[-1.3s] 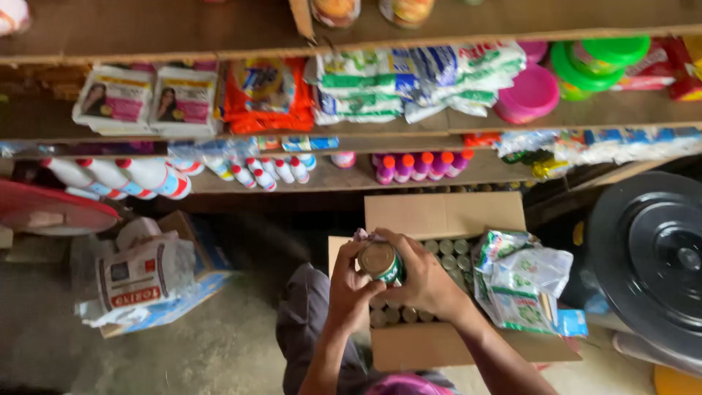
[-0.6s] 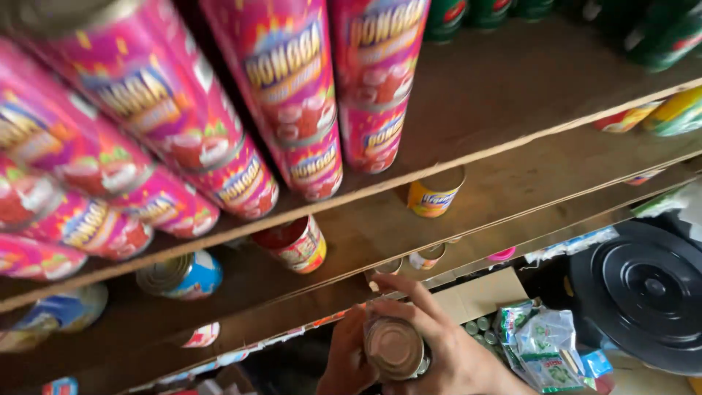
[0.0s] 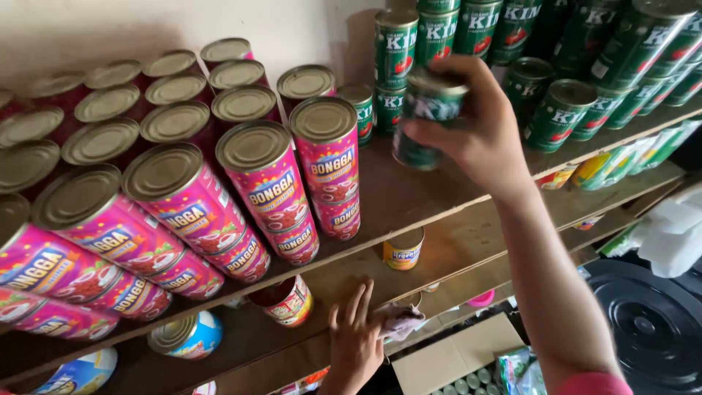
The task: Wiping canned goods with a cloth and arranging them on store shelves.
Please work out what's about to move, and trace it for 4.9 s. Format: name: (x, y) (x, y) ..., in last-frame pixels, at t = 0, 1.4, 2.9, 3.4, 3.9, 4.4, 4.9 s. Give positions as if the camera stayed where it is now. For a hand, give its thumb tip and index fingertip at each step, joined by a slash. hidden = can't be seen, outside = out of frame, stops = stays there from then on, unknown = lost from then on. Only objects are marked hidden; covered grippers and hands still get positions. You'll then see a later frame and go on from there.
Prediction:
green labeled tin can: (428, 118) (358, 57) (357, 57) hidden hidden hidden hidden
pale purple cloth: (399, 320) (397, 318) (395, 315) (422, 367) (431, 380) outside outside
left hand: (379, 334)/(383, 313) (377, 334)/(383, 317) (374, 330)/(380, 312) (413, 354)/(411, 342) (415, 385)/(406, 370) outside outside
right hand: (412, 128)/(437, 63) (351, 39)/(359, 14) (420, 48)/(428, 16) (452, 343)/(430, 319) (440, 378)/(431, 372) outside outside

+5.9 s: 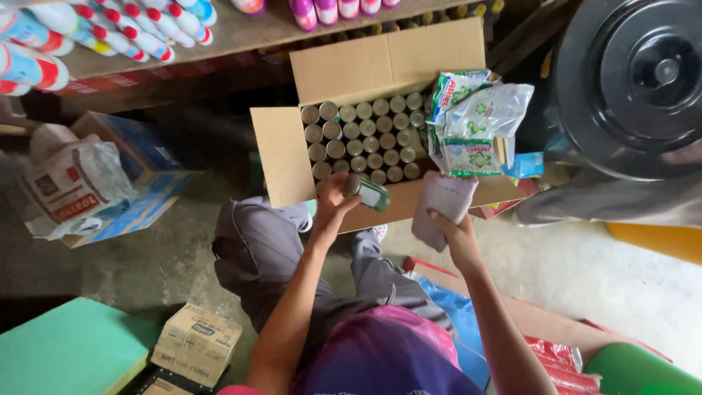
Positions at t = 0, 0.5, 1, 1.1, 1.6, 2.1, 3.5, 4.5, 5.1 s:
green labeled tin can: (367, 192) (392, 229) (393, 224) (388, 230) (374, 224) (362, 216) (361, 222) (361, 214) (377, 213)
pale purple cloth: (442, 207) (399, 205) (411, 188) (407, 194) (378, 249) (385, 222) (376, 201) (375, 197) (393, 165)
left hand: (361, 200)/(348, 178) (376, 198)/(391, 193) (375, 210)/(396, 201) (394, 229)/(389, 201) (377, 234)/(367, 205) (376, 225)/(361, 197) (330, 203)/(365, 195) (351, 194)/(359, 188) (386, 232)/(372, 188)
right hand: (435, 214)/(435, 201) (398, 230)/(398, 194) (404, 221)/(405, 191) (404, 218)/(407, 191) (401, 257)/(376, 230) (400, 238)/(394, 217) (376, 232)/(375, 197) (380, 223)/(380, 198) (402, 182)/(385, 183)

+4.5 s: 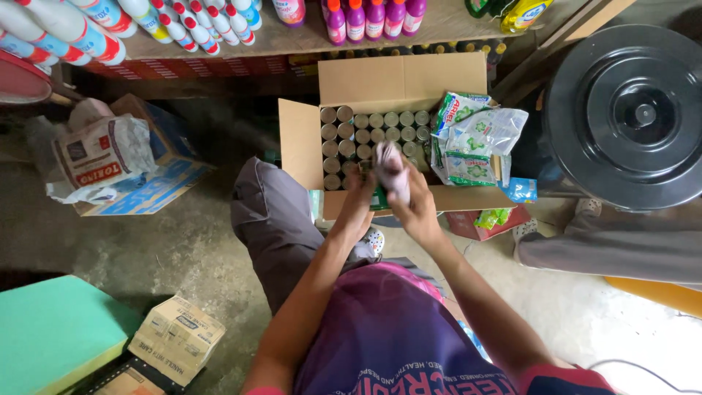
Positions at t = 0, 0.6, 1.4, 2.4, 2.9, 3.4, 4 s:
green labeled tin can: (375, 189) (392, 179) (368, 158) (364, 164) (382, 174) (370, 174) (367, 182)
pale purple cloth: (391, 170) (406, 151) (409, 187) (417, 166) (400, 140) (397, 141) (396, 155)
left hand: (367, 172)/(374, 170) (398, 200)/(388, 163) (354, 158)/(364, 150) (340, 161)/(361, 153) (393, 186)/(382, 162) (360, 167)/(369, 157) (352, 166)/(373, 168)
right hand: (393, 192)/(394, 172) (413, 166)/(397, 168) (405, 196)/(402, 191) (418, 177)/(422, 176) (407, 157)/(399, 159) (389, 160)/(385, 156) (388, 172)/(388, 169)

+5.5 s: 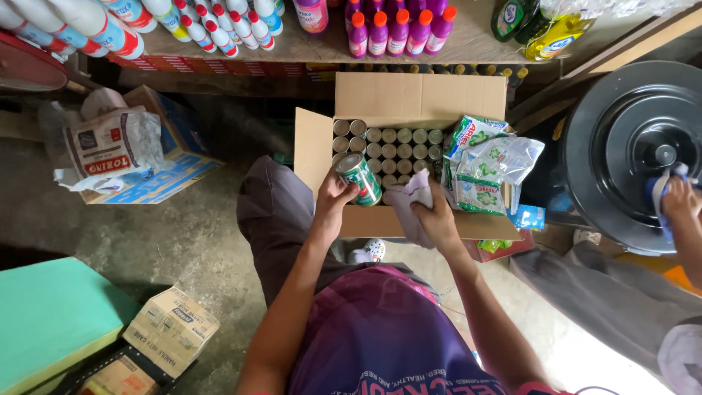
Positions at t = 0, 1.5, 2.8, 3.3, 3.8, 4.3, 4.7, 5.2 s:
green labeled tin can: (359, 179) (375, 19) hidden hidden hidden hidden hidden hidden
pale purple cloth: (410, 205) outside outside outside outside outside outside outside
left hand: (358, 185)/(354, 163) outside outside outside outside outside outside outside
right hand: (412, 205)/(415, 190) outside unknown

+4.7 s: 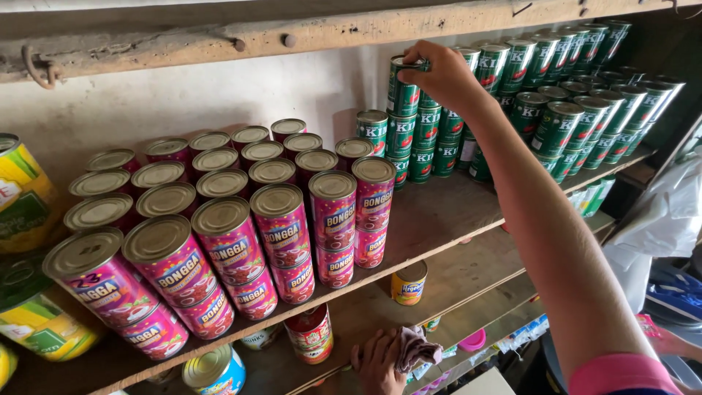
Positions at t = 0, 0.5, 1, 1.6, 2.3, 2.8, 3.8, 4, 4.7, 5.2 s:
pale purple cloth: (418, 349) (418, 347) (417, 346) (415, 347) (408, 384) outside outside outside outside outside
left hand: (405, 351)/(397, 333) (403, 351)/(396, 331) (399, 350)/(396, 331) (398, 351)/(395, 332) (401, 392)/(396, 366) outside outside outside outside outside
right hand: (400, 77)/(407, 62) (397, 71)/(406, 64) (399, 69)/(404, 61) (395, 70)/(403, 60) (467, 287)/(456, 294) outside outside outside outside outside

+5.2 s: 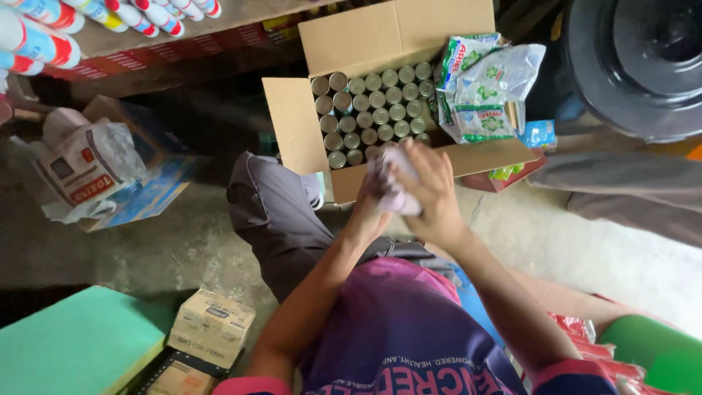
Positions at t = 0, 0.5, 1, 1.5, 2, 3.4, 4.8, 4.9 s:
green labeled tin can: (384, 176) (381, 191) (389, 176) (382, 176) (366, 181) (399, 172) (382, 163) (383, 166)
pale purple cloth: (395, 182) (385, 185) (405, 148) (398, 158) (385, 173) (427, 132) (394, 191) (385, 199)
left hand: (382, 168)/(393, 154) (361, 166)/(386, 153) (363, 155)/(388, 158) (358, 157)/(391, 150) (346, 159)/(383, 153) (404, 199)/(386, 153) (378, 182)/(371, 147) (372, 182)/(372, 148)
right hand: (397, 200)/(395, 162) (390, 204)/(389, 167) (397, 180)/(399, 147) (391, 189)/(401, 150) (379, 211)/(385, 169) (434, 148)/(423, 146) (401, 202)/(395, 178) (396, 207)/(387, 182)

